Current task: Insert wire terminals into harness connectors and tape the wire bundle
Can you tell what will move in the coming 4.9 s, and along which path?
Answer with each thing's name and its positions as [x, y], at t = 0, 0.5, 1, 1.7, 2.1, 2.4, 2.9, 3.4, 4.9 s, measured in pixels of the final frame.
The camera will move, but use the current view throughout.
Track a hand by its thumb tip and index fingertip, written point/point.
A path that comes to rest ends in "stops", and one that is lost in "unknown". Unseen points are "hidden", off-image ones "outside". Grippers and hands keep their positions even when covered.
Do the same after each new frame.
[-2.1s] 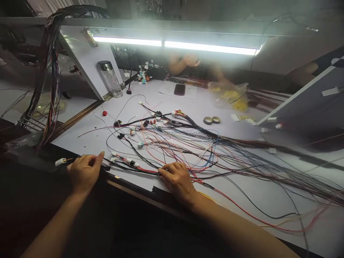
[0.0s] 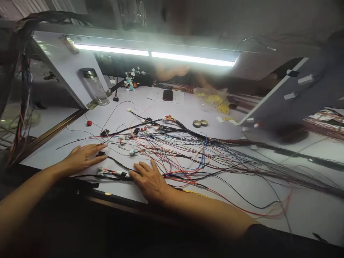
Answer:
taped wire harness with white end connector: [118, 176] [134, 176] [137, 176] [138, 172] [143, 177] [146, 176] [139, 174] [135, 174] [131, 170]
left hand: [105, 156]/[108, 147] [119, 178]/[125, 167] [112, 177]/[112, 170] [113, 170]/[118, 161] [137, 180]/[142, 167] [164, 187]/[172, 180] [162, 188]/[169, 182] [163, 190]/[168, 182] [165, 194]/[169, 178]
right hand: [136, 179]/[131, 172] [157, 192]/[154, 176] [170, 188]/[164, 179] [175, 189]/[168, 179] [204, 176]/[199, 170] [187, 173]/[188, 168] [183, 168]/[180, 160] [170, 167]/[165, 163] [178, 144]/[173, 141]

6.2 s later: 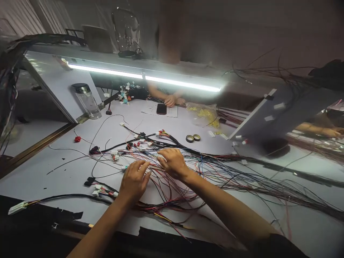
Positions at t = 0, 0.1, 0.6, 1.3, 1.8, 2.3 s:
black box connector with loose wires: [142, 134] [142, 134] [130, 134] [145, 96] [162, 65] [128, 106]
left hand: [150, 173]/[151, 166] [151, 173]/[153, 164] [148, 172]/[146, 163] [153, 145]/[150, 135] [151, 109]/[154, 111] [156, 138]/[153, 127]
right hand: [156, 159]/[155, 155] [149, 150]/[148, 148] [137, 138]/[139, 140] [153, 106]/[154, 110] [175, 86]/[173, 89] [146, 121]/[149, 118]

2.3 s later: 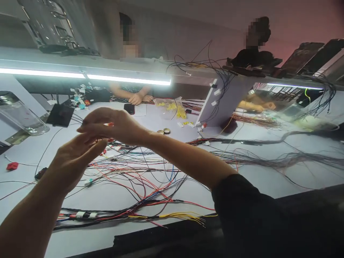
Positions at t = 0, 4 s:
black box connector with loose wires: [61, 115] [32, 106]
left hand: [105, 143]/[102, 132] [58, 94]/[75, 91]
right hand: [82, 129]/[86, 124] [157, 198]/[151, 181]

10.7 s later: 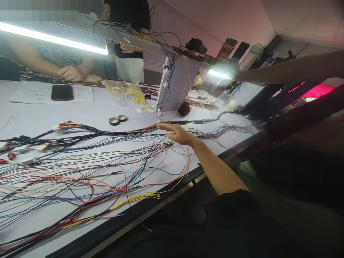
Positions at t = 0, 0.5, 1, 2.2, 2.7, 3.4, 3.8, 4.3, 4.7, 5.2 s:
black box connector with loose wires: hidden hidden hidden outside outside outside [1, 171] outside outside outside
right hand: [166, 136]/[155, 127] [159, 151]/[157, 132] [170, 143]/[165, 134] [101, 217]/[105, 180] [140, 189]/[132, 170] outside [12, 171]/[5, 171] outside/[2, 234] [46, 210]/[55, 214] [53, 210]/[55, 217]

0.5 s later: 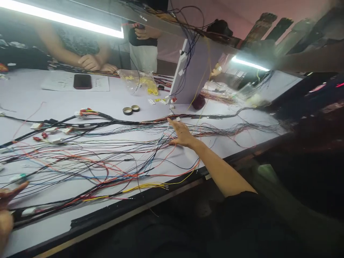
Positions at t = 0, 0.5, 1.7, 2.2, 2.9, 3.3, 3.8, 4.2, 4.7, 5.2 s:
black box connector with loose wires: hidden hidden outside outside [15, 153] [34, 147] outside outside outside outside
right hand: [169, 143]/[169, 124] [181, 136]/[176, 126] [113, 197]/[118, 165] [149, 178]/[142, 158] [21, 160]/[28, 149] [42, 148]/[37, 147] [26, 191]/[37, 198] [69, 184]/[76, 189] [75, 185]/[77, 191] [72, 188]/[77, 190]

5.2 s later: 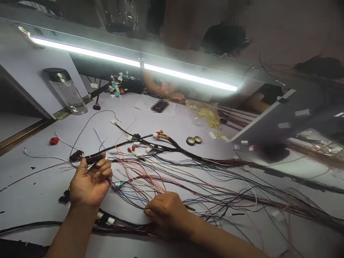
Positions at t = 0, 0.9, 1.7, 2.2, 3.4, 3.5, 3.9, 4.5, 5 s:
black box connector with loose wires: [94, 159] [96, 161] [103, 162] [102, 161] [97, 161] [90, 161] [67, 163] [84, 162] [69, 163]
long taped wire harness with black end connector: [127, 141] [128, 142] [136, 137] [135, 132] [146, 106] [136, 115] [133, 131] [125, 139] [127, 142]
left hand: [86, 159]/[101, 155] [91, 161]/[105, 155] [99, 160]/[111, 156] [98, 160]/[111, 156] [91, 161]/[105, 156] [82, 161]/[96, 157] [52, 168]/[68, 161] [68, 163]/[86, 156] [49, 167]/[76, 157]
right hand: [147, 212]/[148, 215] [144, 143]/[144, 140] [170, 127]/[167, 124] [151, 128]/[153, 125] [152, 110]/[155, 116] [147, 116]/[152, 121] [147, 128]/[150, 132] [99, 153]/[102, 149] [109, 151]/[114, 151]

